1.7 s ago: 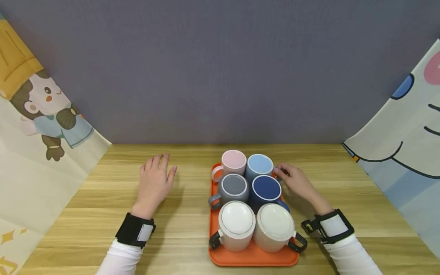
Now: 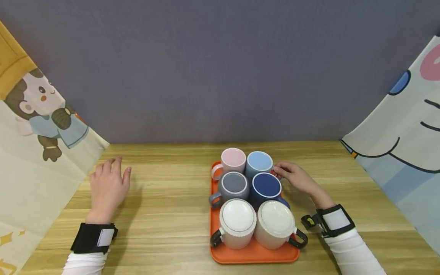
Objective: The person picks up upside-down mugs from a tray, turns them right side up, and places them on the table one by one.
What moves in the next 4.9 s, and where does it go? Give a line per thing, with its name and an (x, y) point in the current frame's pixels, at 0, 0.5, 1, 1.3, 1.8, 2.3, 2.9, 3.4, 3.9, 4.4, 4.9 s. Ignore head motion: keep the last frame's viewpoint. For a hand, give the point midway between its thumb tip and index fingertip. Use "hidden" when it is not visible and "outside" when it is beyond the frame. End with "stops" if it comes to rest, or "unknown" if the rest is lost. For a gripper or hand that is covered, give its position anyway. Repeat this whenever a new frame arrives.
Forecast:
light blue mug: (259, 163) (259, 163) (260, 162) (263, 160) (270, 150) (271, 142) (266, 136) (260, 131) (257, 130) (252, 126) (254, 122)
left hand: (123, 165) (123, 166) (125, 163) (131, 159) (152, 154) (176, 149) (198, 148) (217, 149) (238, 151) (247, 151) (252, 149)
right hand: (276, 172) (276, 173) (277, 171) (280, 165) (291, 154) (296, 146) (292, 142) (287, 136) (285, 134) (281, 129) (284, 128)

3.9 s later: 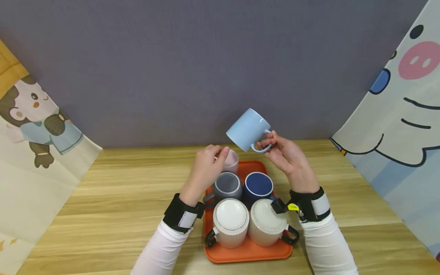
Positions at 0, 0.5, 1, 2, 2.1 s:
light blue mug: (248, 130) (243, 126) (245, 122) stops
left hand: (230, 151) (238, 151) (243, 148) (251, 138) (249, 137)

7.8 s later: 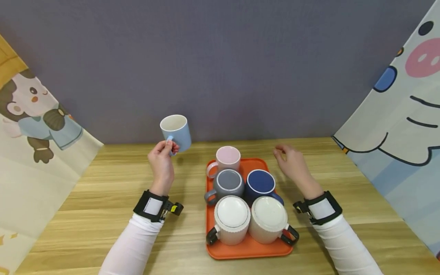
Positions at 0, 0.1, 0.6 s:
right hand: (279, 150) (280, 150) (287, 154)

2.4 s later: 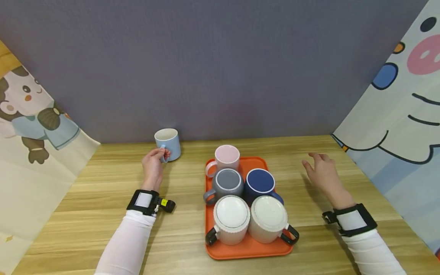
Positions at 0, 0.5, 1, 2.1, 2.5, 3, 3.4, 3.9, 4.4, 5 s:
left hand: (165, 149) (164, 149) (163, 151) (161, 143) (180, 143) (195, 146) (207, 151) (213, 158) (216, 163) (218, 167)
right hand: (312, 159) (318, 161) (319, 161) (316, 160) (308, 157) (302, 156) (295, 155) (287, 155) (281, 153) (273, 149)

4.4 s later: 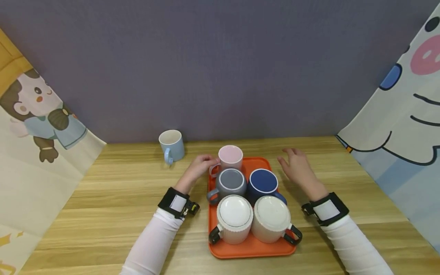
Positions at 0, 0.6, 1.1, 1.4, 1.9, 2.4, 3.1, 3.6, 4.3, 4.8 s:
pink mug: (230, 157) (230, 157) (231, 157) (228, 155) (223, 145) (221, 132) (221, 120) (224, 114) (227, 111) (230, 111)
left hand: (220, 163) (221, 167) (222, 166) (220, 162) (215, 150) (212, 140) (212, 130) (212, 125) (215, 124) (223, 125)
right hand: (285, 154) (277, 150) (274, 148) (274, 145) (277, 139) (278, 134) (264, 136) (242, 140) (231, 133) (235, 131)

